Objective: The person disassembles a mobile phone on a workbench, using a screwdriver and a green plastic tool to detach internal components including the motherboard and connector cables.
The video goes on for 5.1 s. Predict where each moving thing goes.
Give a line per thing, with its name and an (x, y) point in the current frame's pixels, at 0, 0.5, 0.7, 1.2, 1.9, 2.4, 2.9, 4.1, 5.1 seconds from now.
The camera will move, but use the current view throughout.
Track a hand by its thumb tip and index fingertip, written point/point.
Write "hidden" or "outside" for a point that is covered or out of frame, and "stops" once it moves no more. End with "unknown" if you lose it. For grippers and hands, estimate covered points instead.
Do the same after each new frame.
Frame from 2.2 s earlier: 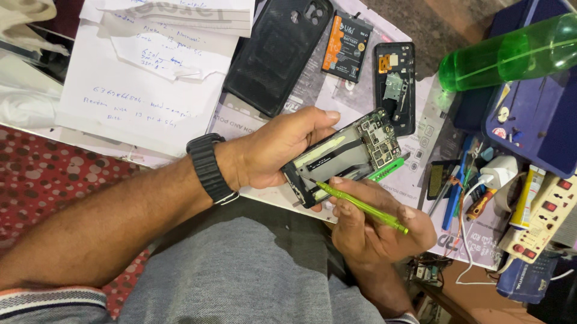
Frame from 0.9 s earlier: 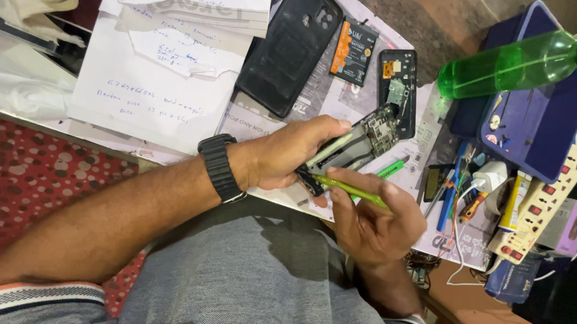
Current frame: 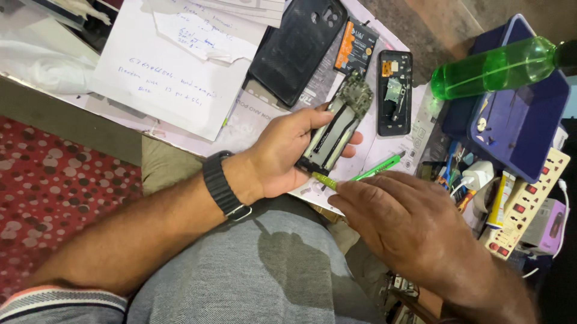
small yellow-green screwdriver: (328, 182) (320, 179) (327, 182) (327, 179) (315, 181) (308, 177) (307, 177) (302, 176) hidden
left hand: (325, 113)/(351, 119) (311, 121)/(348, 130) (314, 122)/(351, 130) (315, 122)/(351, 130) (316, 125)/(345, 127) (315, 125)/(345, 131) (316, 124)/(345, 132) stops
right hand: (338, 210)/(347, 186) (341, 210)/(335, 180) (343, 209)/(341, 182) (341, 205)/(341, 181) (338, 216)/(325, 184) (327, 213)/(318, 176) (321, 218)/(316, 174) (331, 223)/(307, 179) (330, 224)/(308, 178)

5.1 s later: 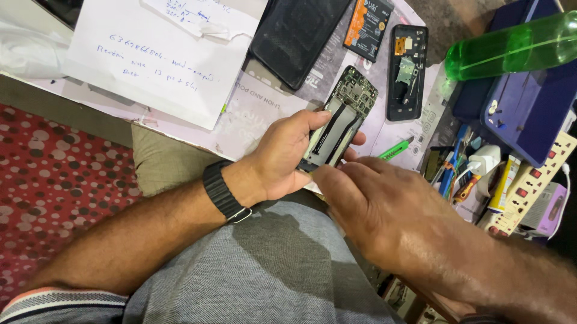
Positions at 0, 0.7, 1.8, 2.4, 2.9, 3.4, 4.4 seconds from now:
small yellow-green screwdriver: hidden hidden (316, 177) (331, 187) (329, 185) (327, 183) (335, 162)
right hand: (340, 227)/(318, 178) (345, 222)/(319, 186) (348, 224)/(322, 182) (352, 227)/(316, 182) (352, 220)/(319, 181) (357, 192)/(342, 168) (326, 178)/(333, 154)

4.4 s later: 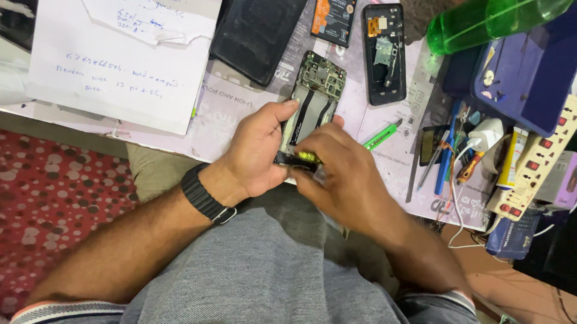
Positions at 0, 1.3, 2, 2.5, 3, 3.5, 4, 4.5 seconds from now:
opened smartphone with exposed motherboard: (311, 109) (313, 110) (310, 104) (322, 101) (381, 110) (294, 66) (263, 71) (245, 63)
small yellow-green screwdriver: (307, 157) (350, 183) (299, 183) (414, 165) (410, 175) (360, 164) (348, 172) (343, 147)
left hand: (291, 101)/(328, 109) (288, 98)/(337, 106) (288, 97)/(330, 109) (308, 103)/(337, 99) (357, 145)/(378, 90) (268, 68)/(307, 65) (225, 72)/(277, 73) (205, 62)/(265, 51)
right hand: (301, 174)/(302, 149) (362, 190)/(367, 178) (302, 168)/(300, 156) (400, 165)/(397, 161) (397, 168)/(397, 166) (355, 156)/(361, 146) (348, 158)/(345, 150) (340, 145)/(345, 135)

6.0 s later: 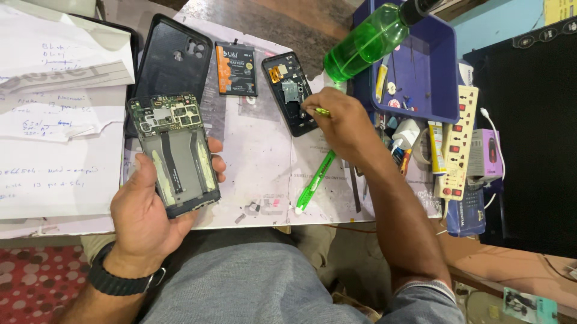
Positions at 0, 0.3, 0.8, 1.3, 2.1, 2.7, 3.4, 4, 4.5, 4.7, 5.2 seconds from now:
opened smartphone with exposed motherboard: (177, 153) (172, 154) (169, 156) (189, 162) (203, 164) (237, 165) (236, 170) (233, 168) (229, 170) (226, 168) (216, 168)
small yellow-green screwdriver: (322, 112) (316, 171) (243, 238) (306, 129) (325, 176) (338, 165) hidden hidden (332, 179) stops
green plastic utility knife: (316, 180) (316, 180) (316, 180) (316, 180) (316, 180) (316, 180) (295, 185) (300, 198) (330, 227) (324, 240) (315, 248)
left hand: (133, 152)/(195, 136) (129, 155)/(190, 136) (120, 161)/(185, 147) (132, 153)/(207, 142) (164, 157)/(223, 150) (203, 154)/(252, 155) (180, 152)/(255, 156) (172, 152)/(253, 156) (194, 159)/(247, 158) (216, 179)/(241, 163) (208, 180)/(230, 168)
right hand: (309, 114)/(307, 107) (294, 170)/(295, 162) (243, 223)/(237, 217) (311, 132)/(305, 123) (329, 188)/(331, 177) (335, 180)/(336, 168) (321, 184)/(301, 178) (322, 187)/(317, 184) (342, 229)/(337, 212) (317, 250)/(322, 227) (293, 249)/(297, 230)

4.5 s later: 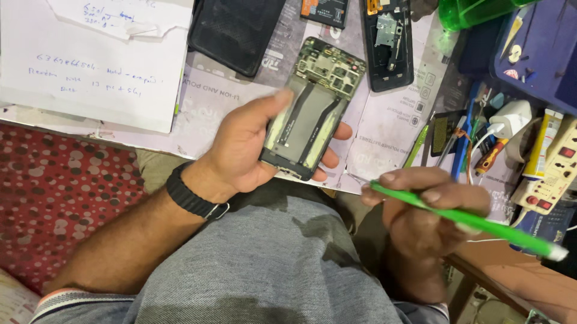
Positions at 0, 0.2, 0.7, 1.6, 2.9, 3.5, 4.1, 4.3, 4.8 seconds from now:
opened smartphone with exposed motherboard: (312, 108) (309, 105) (299, 102) (299, 100) (314, 116) (314, 113) (316, 115) (314, 114) (311, 108)
green plastic utility knife: (460, 218) (450, 235) (423, 238) (411, 250) (425, 266) stops
left hand: (278, 85)/(335, 99) (296, 115)/(325, 103) (288, 114)/(312, 106) (289, 110)/(314, 107) (304, 123)/(319, 123) (309, 138)/(319, 130) (310, 138)/(319, 129) stops
right hand: (431, 214)/(430, 192) (393, 228)/(406, 203) (360, 216)/(375, 199) (337, 208)/(363, 199) (337, 217)/(359, 204) stops

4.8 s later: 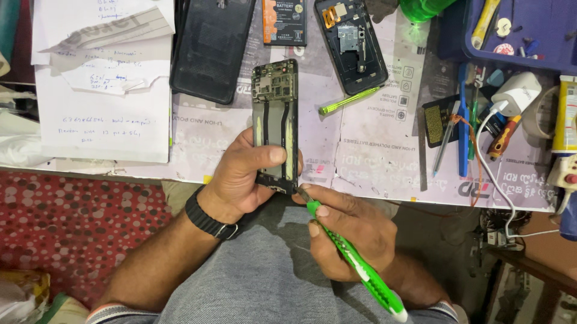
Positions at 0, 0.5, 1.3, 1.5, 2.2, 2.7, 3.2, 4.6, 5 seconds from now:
opened smartphone with exposed motherboard: (275, 126) (266, 123) (264, 124) (265, 123) (261, 118) (258, 117) (258, 115) (268, 119) (268, 118)
green plastic utility knife: (355, 257) (358, 253) (366, 250) (373, 240) (378, 207) (378, 182) (383, 187) (385, 198) (385, 197)
right hand: (316, 221)/(323, 207) (319, 216)/(327, 203) (325, 208)/(332, 197) (328, 199)/(337, 194) (335, 193)/(341, 182) (340, 175)/(343, 168) (337, 179)/(342, 169) (334, 185)/(340, 177) (333, 184)/(340, 177)

